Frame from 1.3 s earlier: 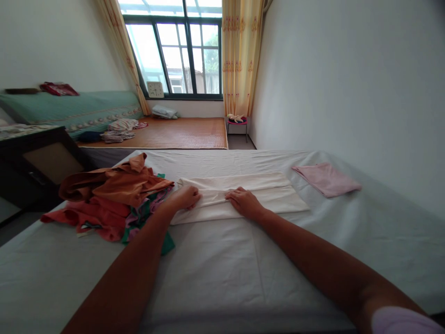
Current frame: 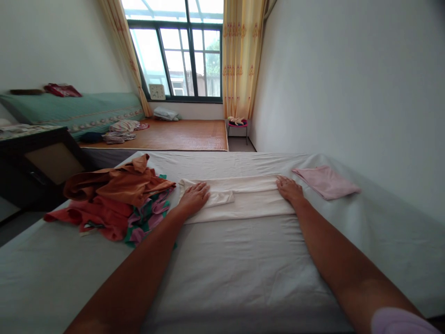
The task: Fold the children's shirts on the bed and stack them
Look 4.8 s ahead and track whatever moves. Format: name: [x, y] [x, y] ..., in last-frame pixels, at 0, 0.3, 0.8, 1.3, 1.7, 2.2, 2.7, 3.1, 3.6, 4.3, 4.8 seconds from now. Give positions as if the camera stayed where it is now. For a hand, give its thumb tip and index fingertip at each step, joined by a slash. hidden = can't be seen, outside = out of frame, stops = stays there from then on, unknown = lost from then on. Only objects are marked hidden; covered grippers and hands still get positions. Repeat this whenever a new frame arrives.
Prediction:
cream T-shirt with cartoon print: [238, 198] [238, 199] [238, 199] [236, 199] [226, 200] [221, 200] stops
right hand: [277, 181]/[278, 176] [283, 186]/[280, 179] [285, 186]/[293, 190] [285, 186]/[288, 187] [247, 181]/[247, 179] [239, 183]/[238, 185] [242, 175]/[241, 173] [239, 185]/[235, 184] [238, 196]/[233, 195] [238, 200]/[236, 195] [258, 187]/[258, 186]

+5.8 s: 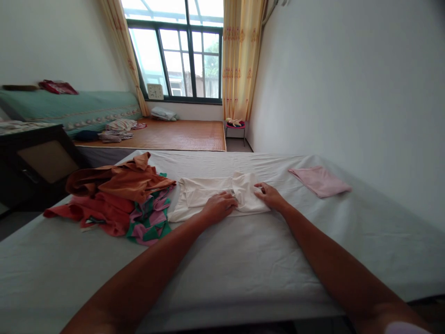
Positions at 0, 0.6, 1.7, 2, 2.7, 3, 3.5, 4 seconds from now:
cream T-shirt with cartoon print: [221, 195] [219, 198] [194, 198] [198, 197] stops
left hand: [234, 207]/[237, 208] [215, 186]/[216, 189] [186, 183]/[185, 173] [201, 189]/[206, 186] [195, 187]/[197, 181] [195, 187]/[197, 182] [196, 187]/[198, 181] [198, 185]/[201, 182]
right hand: [256, 193]/[254, 187] [251, 192]/[251, 191] [214, 177]/[211, 178] [198, 218]/[193, 202] [204, 201]/[202, 192] [209, 188]/[211, 182] [211, 190]/[220, 177] [215, 194]/[217, 181]

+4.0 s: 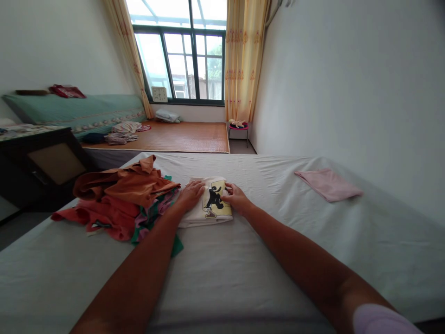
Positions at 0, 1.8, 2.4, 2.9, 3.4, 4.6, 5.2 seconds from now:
cream T-shirt with cartoon print: [207, 201] hidden [337, 184] stops
orange T-shirt with cartoon characters: [128, 182] [128, 182] [128, 182] [133, 178] [237, 190] [248, 199] [242, 225]
left hand: [204, 188]/[206, 185] [208, 194]/[209, 188] [179, 181]/[182, 178] [177, 175]/[178, 175] [252, 220]/[260, 223] [210, 174]/[212, 183] [217, 196]/[218, 191]

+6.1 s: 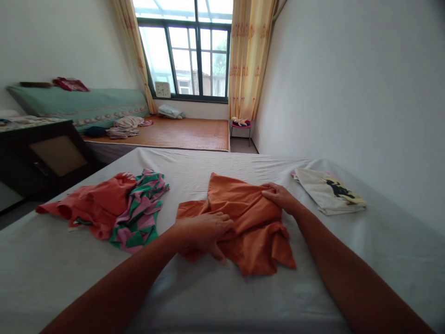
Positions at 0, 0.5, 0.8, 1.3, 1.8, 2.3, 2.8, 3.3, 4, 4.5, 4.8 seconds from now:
orange T-shirt with cartoon characters: [240, 220] [245, 219] [233, 193] [222, 191] [221, 191] [224, 196] [230, 195] [231, 190] [216, 191] [224, 190] [226, 192]
left hand: [226, 253]/[233, 235] [233, 232]/[233, 232] [214, 180]/[216, 181] [202, 192]/[200, 179] [184, 186]/[189, 177] [196, 192]/[200, 189] [194, 187]/[196, 180] [194, 190]/[199, 184] [184, 184]/[184, 172] [199, 194]/[203, 191] [200, 195]/[204, 192]
right hand: [262, 194]/[259, 188] [274, 194]/[268, 193] [299, 166]/[286, 157] [255, 197]/[254, 184] [266, 192]/[262, 194] [249, 198]/[244, 190] [266, 189]/[262, 179] [263, 172]/[260, 164] [194, 165]/[191, 148] [247, 195]/[244, 188] [256, 199]/[252, 191]

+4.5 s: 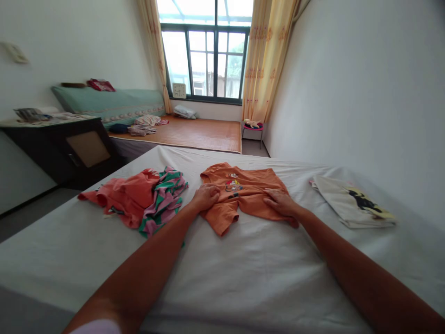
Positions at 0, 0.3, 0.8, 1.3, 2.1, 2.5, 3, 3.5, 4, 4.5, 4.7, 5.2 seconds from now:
orange T-shirt with cartoon characters: [243, 192] [244, 193] [246, 192] [251, 188] [253, 197] [249, 188] [249, 186] [251, 191] [248, 193] [249, 192] [248, 193] [246, 195]
left hand: [218, 193]/[221, 191] [218, 195]/[222, 192] [218, 193]/[221, 191] [212, 229]/[223, 222] [220, 218]/[217, 217] [212, 182]/[211, 182] [213, 186]/[212, 185] [213, 194]/[213, 194] [208, 201]/[214, 192] [233, 201]/[240, 193] [236, 208]/[235, 191] [216, 194]/[212, 183]
right hand: [264, 199]/[261, 191] [273, 204]/[269, 195] [274, 202]/[269, 194] [297, 227]/[287, 217] [302, 213]/[297, 217] [299, 189]/[293, 192] [294, 204]/[300, 211] [305, 215]/[314, 219] [292, 200]/[289, 199] [251, 218]/[245, 203] [255, 217]/[252, 201] [284, 201]/[285, 192]

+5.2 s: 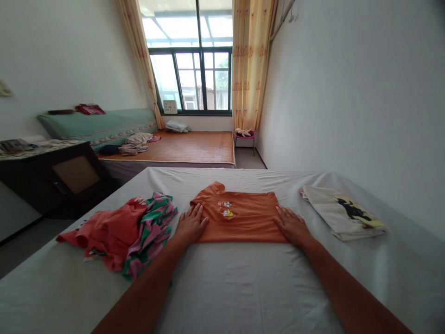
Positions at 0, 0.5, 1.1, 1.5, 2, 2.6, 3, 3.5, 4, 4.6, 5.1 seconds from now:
left hand: [207, 218]/[203, 207] [225, 230]/[223, 214] [208, 219]/[208, 208] [220, 224]/[221, 214] [209, 219]/[209, 209] [214, 221]/[216, 212] [214, 220]/[216, 211] [202, 207]/[204, 200] [210, 200]/[215, 196] [207, 183]/[209, 183] [200, 220]/[205, 225]
right hand: [277, 219]/[277, 208] [246, 239]/[241, 221] [275, 219]/[273, 208] [254, 231]/[247, 218] [273, 219]/[271, 209] [260, 219]/[257, 208] [242, 190]/[241, 187] [219, 191]/[216, 187] [260, 197]/[255, 190] [270, 186]/[268, 186] [289, 208]/[279, 207]

